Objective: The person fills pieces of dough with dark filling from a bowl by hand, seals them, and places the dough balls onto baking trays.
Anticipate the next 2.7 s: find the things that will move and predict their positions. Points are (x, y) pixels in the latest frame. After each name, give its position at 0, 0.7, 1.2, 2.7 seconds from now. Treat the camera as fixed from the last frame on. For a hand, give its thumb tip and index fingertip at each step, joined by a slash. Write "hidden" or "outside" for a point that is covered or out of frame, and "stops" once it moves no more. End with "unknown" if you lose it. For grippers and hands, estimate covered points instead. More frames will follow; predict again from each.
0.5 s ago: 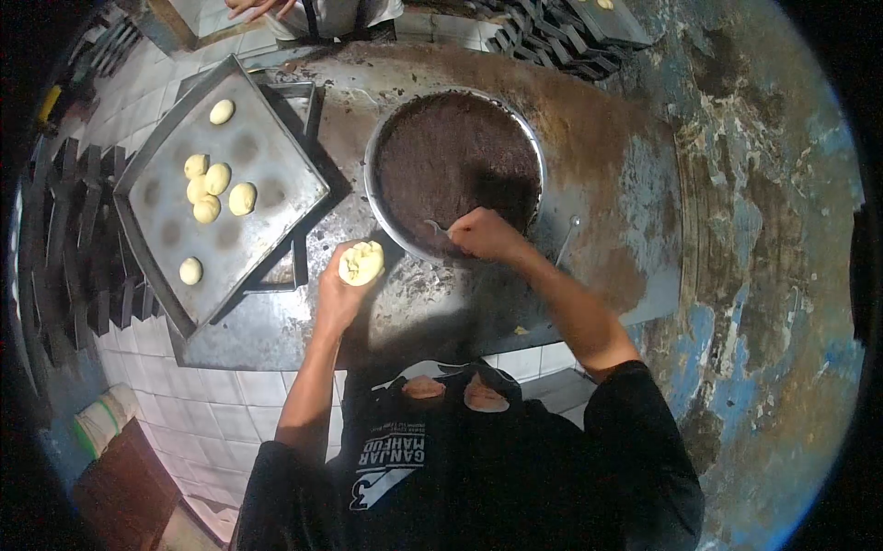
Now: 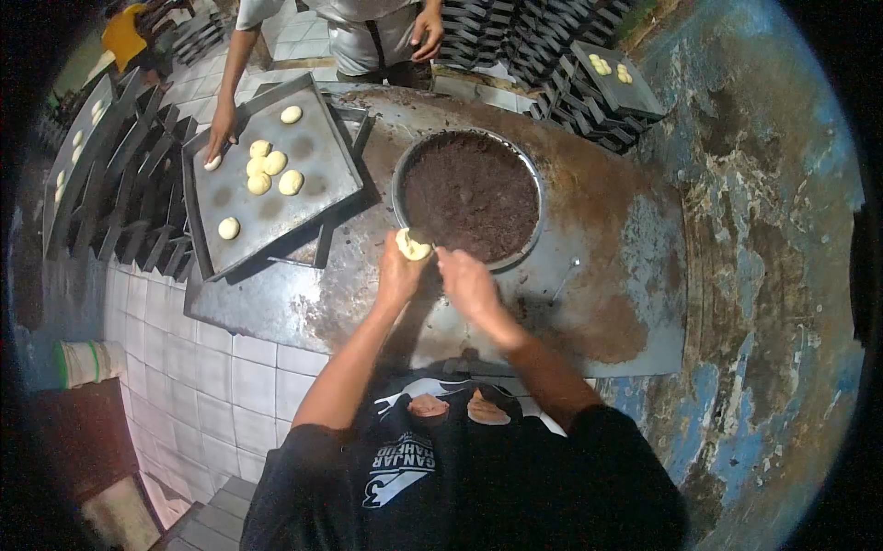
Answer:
pale yellow dough piece: (411, 245) (435, 323) (470, 356) (206, 190)
left hand: (426, 253)/(406, 234) (456, 330)/(442, 306) (497, 351)/(492, 343) (177, 268)/(174, 260)
right hand: (448, 269)/(442, 249) (459, 330)/(453, 303) (490, 350)/(508, 320) (201, 200)/(208, 186)

